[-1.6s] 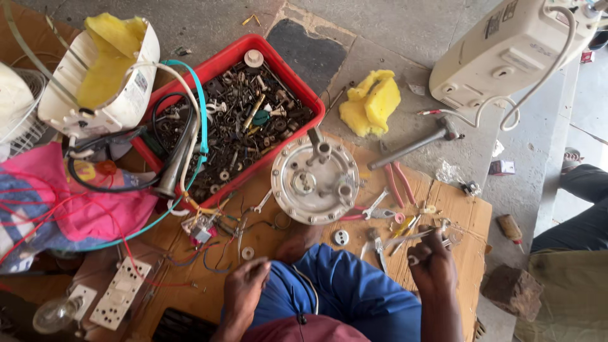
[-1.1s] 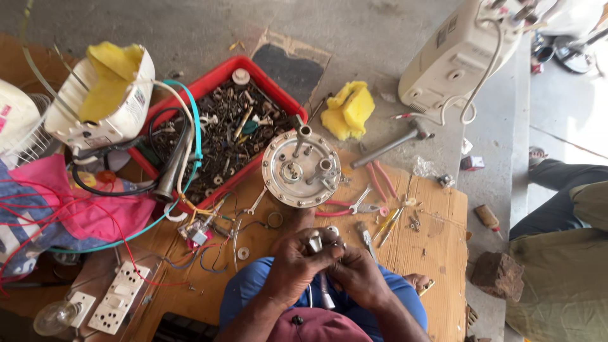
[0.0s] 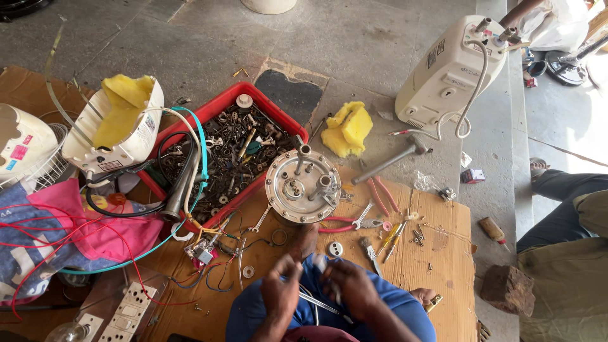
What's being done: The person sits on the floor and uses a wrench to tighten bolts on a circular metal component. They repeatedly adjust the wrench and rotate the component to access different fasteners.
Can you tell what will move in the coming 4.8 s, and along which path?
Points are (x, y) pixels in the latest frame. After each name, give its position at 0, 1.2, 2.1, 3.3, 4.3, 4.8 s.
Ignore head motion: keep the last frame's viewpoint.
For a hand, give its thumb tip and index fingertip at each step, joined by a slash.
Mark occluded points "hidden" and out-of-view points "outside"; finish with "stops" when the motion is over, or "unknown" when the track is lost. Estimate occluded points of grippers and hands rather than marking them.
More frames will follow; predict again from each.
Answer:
round steel heater tank with bolted flange and pipes: (303, 186) (303, 188) (304, 189) (305, 194) (304, 193) (313, 195)
silver open-ended wrench: (328, 283) (319, 246) (323, 256) (321, 261) (325, 260) (309, 259)
long offset ring spanner: (315, 301) (313, 297) (326, 315) (309, 276) (341, 221) (321, 274)
left hand: (304, 258)/(297, 255) (308, 207)/(312, 205) (310, 214)/(310, 211) (314, 219)/(318, 220) (312, 219)/(317, 216) (327, 210)/(333, 207)
right hand: (324, 272)/(318, 271) (327, 237)/(317, 234) (334, 322)/(329, 319) (326, 247)/(321, 252) (343, 228)/(342, 227) (331, 238)/(325, 244)

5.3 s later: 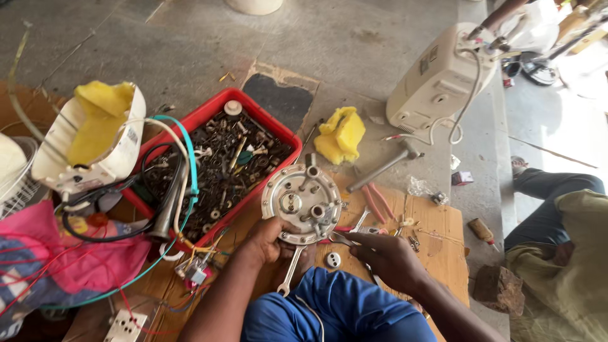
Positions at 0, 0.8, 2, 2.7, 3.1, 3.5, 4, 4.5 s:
round steel heater tank with bolted flange and pipes: (301, 204) (306, 205) (307, 198) (307, 193) (308, 196) stops
silver open-ended wrench: (292, 271) (299, 276) (309, 272) (303, 262) (304, 264) (304, 268) (304, 270) (311, 270)
long offset ring spanner: (353, 243) (330, 242) (322, 281) (338, 233) (330, 234) (329, 236) (338, 238) (328, 259)
left hand: (304, 222)/(311, 220) (302, 226)/(304, 230) (303, 222)/(307, 231) (304, 215)/(305, 220) (305, 221)/(308, 227) stops
right hand: (353, 253)/(347, 236) (331, 244)/(320, 238) (311, 248)/(312, 253) (339, 238)/(331, 227) (333, 238)/(322, 227) (333, 245)/(328, 241) (346, 249)/(331, 248) (325, 247)/(327, 263)

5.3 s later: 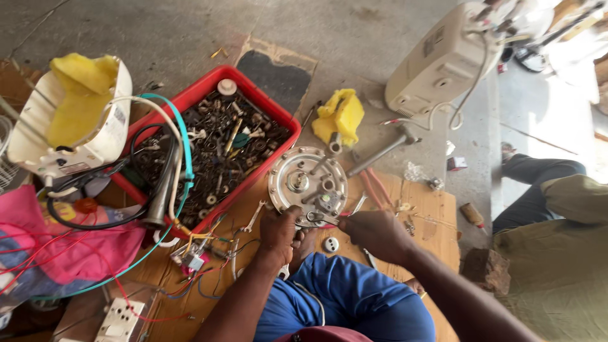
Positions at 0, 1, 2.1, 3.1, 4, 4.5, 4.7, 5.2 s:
round steel heater tank with bolted flange and pipes: (307, 186) (308, 193) (307, 188) (318, 192) (307, 180) (310, 185) (311, 186) (294, 191)
silver open-ended wrench: (288, 258) (300, 271) (304, 261) hidden (304, 249) (307, 252) (307, 252) hidden
long offset ring spanner: (337, 222) (327, 241) (334, 222) (345, 256) (337, 221) (336, 215) (336, 219) (326, 219)
left hand: (301, 207)/(300, 210) (301, 219)/(301, 224) (303, 213)/(305, 219) (307, 214)/(308, 221) (302, 203)/(299, 204) (304, 204)/(303, 208) (304, 205)/(305, 209) (297, 191)/(303, 191)
right hand: (346, 227)/(346, 229) (342, 251)/(328, 244) (340, 225)/(339, 227) (348, 265)/(338, 250) (358, 226)/(348, 223) (349, 219)/(345, 218) (349, 218)/(348, 218) (331, 220)/(343, 219)

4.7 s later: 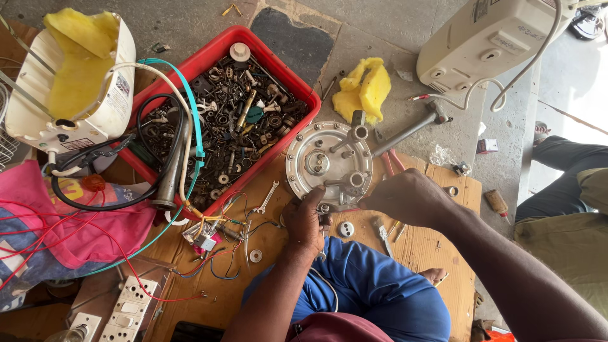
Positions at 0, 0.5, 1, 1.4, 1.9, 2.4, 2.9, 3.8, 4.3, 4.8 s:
round steel heater tank with bolted flange and pipes: (329, 166) (309, 169) (303, 165) (304, 169) (298, 171) (306, 186) (303, 184) (302, 173) stops
silver open-ended wrench: (322, 237) hidden hidden hidden hidden (298, 263) (294, 257) (288, 247) (288, 255) (305, 252)
long offset ring spanner: (355, 205) (350, 202) (345, 209) (344, 218) (339, 220) (339, 242) (328, 252) (387, 251) (332, 290) (345, 299)
left hand: (321, 188)/(322, 191) (314, 171)/(319, 170) (314, 162)/(317, 162) (308, 164)/(310, 164) (301, 172)/(302, 171) (299, 209)/(295, 209) (294, 202)/(291, 209) (292, 204)/(292, 201) (295, 230)/(295, 222) (305, 226)/(307, 221)
right hand: (369, 205)/(369, 204) (349, 204)/(361, 203) (341, 209)/(354, 214) (351, 223)/(356, 230) (350, 227)/(363, 242) (366, 255)/(354, 248) (346, 269)/(343, 263) (379, 247)/(371, 258) (336, 300)/(337, 298) (343, 188)/(334, 188)

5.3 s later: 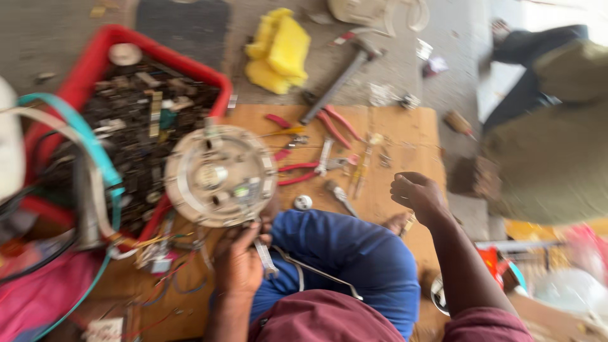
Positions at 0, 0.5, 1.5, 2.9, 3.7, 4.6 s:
round steel heater tank with bolted flange and pipes: (220, 176) (191, 197) (231, 174) (248, 158) stops
silver open-ended wrench: (263, 255) (240, 275) (267, 245) (276, 233) stops
left hand: (254, 224)/(254, 216) (228, 246)/(228, 233) (245, 211)/(257, 208) (257, 201)/(265, 199) stops
right hand: (397, 176)/(393, 175) (405, 180)/(406, 176) (358, 169)/(355, 158) (272, 204)/(277, 190) (279, 219)/(288, 203) (278, 219)/(282, 203)

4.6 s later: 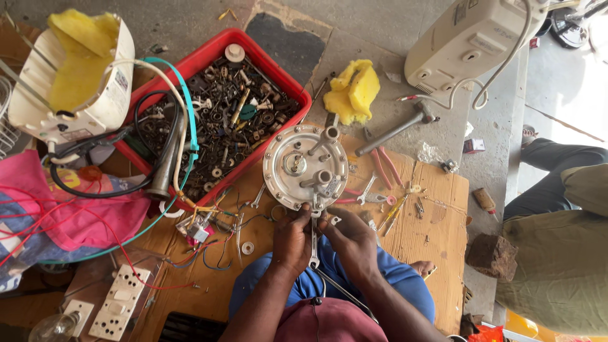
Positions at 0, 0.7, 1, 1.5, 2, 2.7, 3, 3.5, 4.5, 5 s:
round steel heater tank with bolted flange and pipes: (305, 167) (306, 166) (306, 170) (307, 166) (303, 165) (297, 168) (289, 169) (300, 167) stops
left hand: (306, 206)/(315, 205) (308, 214)/(312, 208) (312, 216)/(315, 210) (306, 210)/(312, 208) (306, 193)/(312, 200) (299, 190)/(310, 183) (297, 170)/(307, 168) (294, 189)/(306, 193) (297, 192)/(304, 195) (297, 192)/(305, 196)
right hand: (322, 228)/(327, 216) (321, 212)/(323, 199) (315, 210)/(320, 206) (319, 210)/(318, 203) (317, 208)/(326, 199) (316, 208)/(320, 199) (307, 209)/(307, 197) (316, 213)/(321, 201) (311, 208)/(321, 208) (310, 209)/(323, 215)

